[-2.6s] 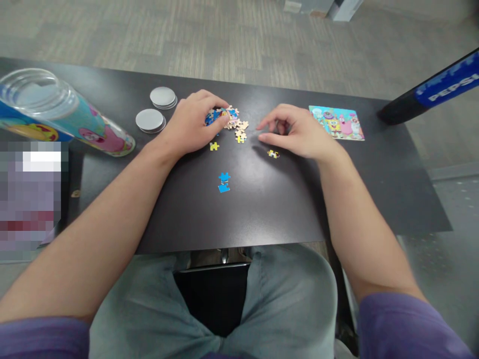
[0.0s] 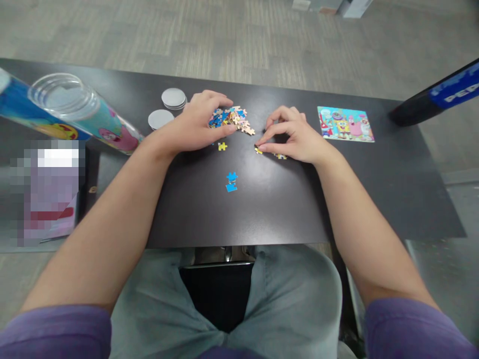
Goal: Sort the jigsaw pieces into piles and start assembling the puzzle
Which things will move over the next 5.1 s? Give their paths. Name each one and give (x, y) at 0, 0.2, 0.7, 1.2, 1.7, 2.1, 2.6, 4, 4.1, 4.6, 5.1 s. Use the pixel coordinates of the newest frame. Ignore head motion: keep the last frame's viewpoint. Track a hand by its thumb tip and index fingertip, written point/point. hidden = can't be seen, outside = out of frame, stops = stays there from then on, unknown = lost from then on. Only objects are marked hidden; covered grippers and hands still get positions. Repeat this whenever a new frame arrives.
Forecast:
yellow jigsaw piece: (222, 147) (222, 147) (224, 177) stops
yellow patterned jigsaw piece: (259, 151) (273, 149) (273, 149) hidden hidden hidden hidden hidden hidden hidden hidden
pale blue jigsaw piece: (251, 132) (251, 132) (251, 132) (247, 131) (244, 139) (242, 149) (234, 172) stops
blue jigsaw piece: hidden hidden hidden hidden hidden hidden hidden (244, 128) (246, 140) (250, 146) (249, 148)
left hand: (237, 132)/(240, 107) (228, 143)/(234, 111) (234, 176)/(239, 111) (236, 129)/(236, 104) (233, 118)/(233, 106) (227, 110)/(232, 101) (219, 136)/(220, 105) (232, 129)/(235, 109) stops
right hand: (257, 151)/(258, 147) (264, 149)/(268, 138) (255, 137)/(258, 130) (246, 136)/(251, 135) (247, 143)/(247, 140) (246, 144)/(245, 144) (237, 153)/(243, 153) (248, 149)/(242, 139) (248, 149)/(244, 142) (249, 147)/(249, 145) (247, 142)/(252, 140)

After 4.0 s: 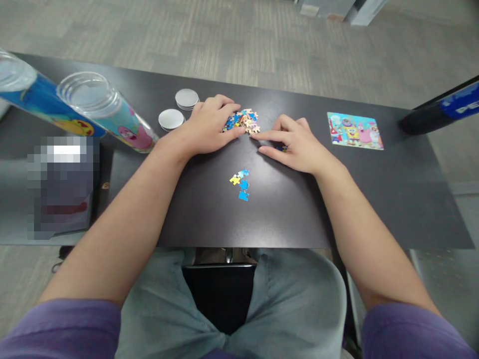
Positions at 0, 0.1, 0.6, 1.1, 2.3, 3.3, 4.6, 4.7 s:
blue jigsaw piece: (254, 131) (256, 142) (259, 148) (259, 151) (281, 153) stops
left hand: (243, 131)/(245, 111) (242, 131)/(245, 111) (243, 131)/(244, 111) (244, 129)/(246, 110) (239, 128)/(243, 113) (249, 130)/(254, 129) (248, 134)/(251, 126) (248, 133)/(250, 126)
right hand: (258, 151)/(252, 141) (258, 151)/(254, 144) (259, 150)/(259, 148) (257, 145)/(262, 143) unknown

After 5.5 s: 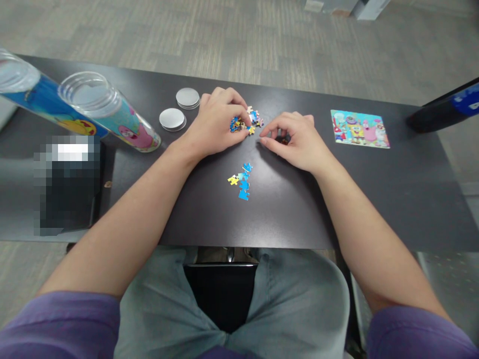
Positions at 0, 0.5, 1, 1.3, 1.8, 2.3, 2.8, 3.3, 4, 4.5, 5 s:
blue and yellow jigsaw piece: (251, 130) (252, 130) (255, 139) (260, 143) (267, 149) (275, 151) (277, 147) (277, 147) hidden hidden hidden
red and white jigsaw piece: hidden hidden hidden hidden (256, 142) (258, 146) (260, 145) (263, 152) (272, 149) stops
left hand: (246, 132)/(250, 130) (243, 131)/(249, 128) (247, 137)/(250, 136) (247, 138)/(252, 136) (252, 142)/(255, 140) (252, 147)/(252, 145) (254, 146)/(259, 143) (258, 145)/(260, 146) (248, 132)/(249, 112) (253, 136)/(253, 122) (252, 141)/(247, 138)
right hand: (260, 141)/(260, 140) (259, 144)/(249, 131) (258, 143)/(257, 139) (262, 150)/(265, 144) (273, 139)/(274, 140) (270, 145)/(272, 137) (273, 135)/(273, 135) (280, 131)/(276, 133) (272, 123)/(277, 124) (281, 116)/(289, 124) (272, 142)/(278, 137)

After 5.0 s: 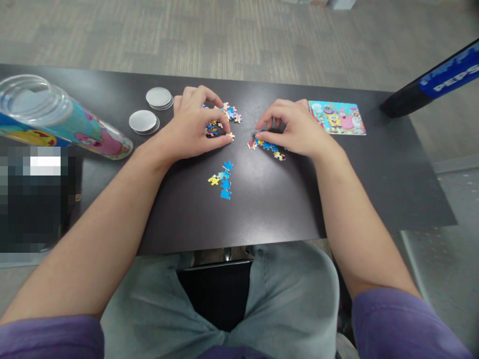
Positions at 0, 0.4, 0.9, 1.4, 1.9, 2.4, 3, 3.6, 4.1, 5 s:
red and white jigsaw piece: (252, 145) (252, 145) (252, 147) (255, 139) hidden hidden (257, 136) (257, 136) (257, 136) (242, 158)
blue jigsaw piece with orange tip: (231, 137) (231, 136) (232, 136) (235, 142) (234, 143) (236, 147) (239, 149) (213, 162) stops
left hand: (232, 138)/(227, 135) (233, 138)/(226, 135) (236, 139)/(228, 135) (232, 144)/(230, 142) (228, 118)/(222, 113) (223, 108)/(215, 110) (241, 146)/(235, 110) (236, 147)/(225, 95) (237, 129)/(224, 76) (250, 159)/(249, 121)
right hand: (252, 137)/(258, 132) (257, 133)/(260, 128) (248, 141)/(247, 126) (245, 132)/(246, 122) (237, 144)/(235, 144) (235, 144)/(235, 143) (257, 123)/(260, 118) (257, 137)/(254, 123) (264, 123)/(263, 110) (258, 128)/(258, 116)

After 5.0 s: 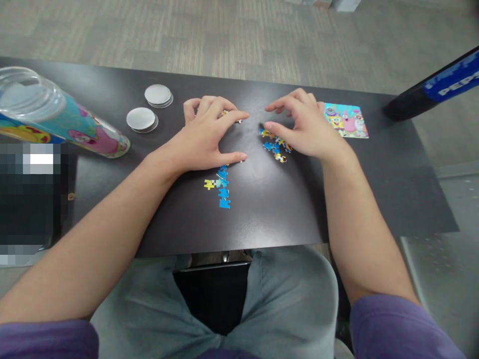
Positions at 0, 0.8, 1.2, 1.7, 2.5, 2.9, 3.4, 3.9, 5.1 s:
blue and yellow jigsaw piece: hidden (249, 145) (237, 165) (230, 170) stops
red and white jigsaw piece: (242, 160) (223, 165) stops
yellow and orange jigsaw piece: hidden hidden hidden (273, 133) (273, 133) (273, 133) (273, 133) (273, 133) (243, 141)
left hand: (250, 160)/(250, 122) (244, 138)/(237, 104) (242, 127)/(232, 102) (250, 168)/(247, 124) (228, 128)/(228, 109) (228, 122)/(224, 108) (229, 122)/(225, 117) (232, 133)/(239, 123) (212, 113)/(212, 111)
right hand: (259, 128)/(260, 117) (249, 143)/(253, 144) (232, 161)/(242, 161) (279, 111)/(279, 116) (280, 121)/(280, 119) (278, 124)/(277, 125) (277, 125)/(277, 125) (275, 125)/(275, 125) (241, 146)/(238, 143)

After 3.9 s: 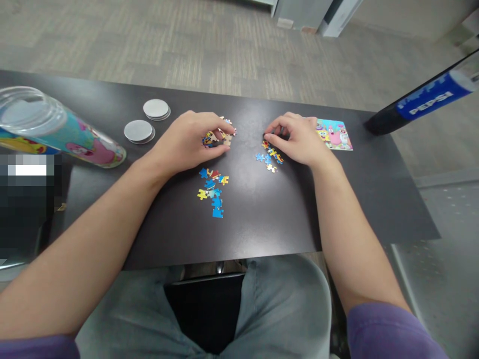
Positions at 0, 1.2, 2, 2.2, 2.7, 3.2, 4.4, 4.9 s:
yellow and orange jigsaw piece: (266, 144) (237, 152) hidden hidden hidden hidden hidden hidden
bright blue jigsaw piece: hidden hidden hidden (212, 130) (212, 128) (234, 152) (222, 175) (222, 175)
left hand: (225, 145)/(233, 136) (208, 126)/(207, 123) (213, 134)/(215, 130) (214, 134)/(216, 129) (220, 135)/(220, 123) (248, 165)/(243, 143) (221, 141)/(215, 137) (225, 152)/(220, 146)
right hand: (267, 138)/(267, 138) (235, 157)/(232, 153) (253, 145)/(254, 145) (252, 145)/(253, 145) (254, 143)/(253, 142) (234, 149)/(240, 152) (234, 151)/(238, 154) (237, 150)/(241, 153)

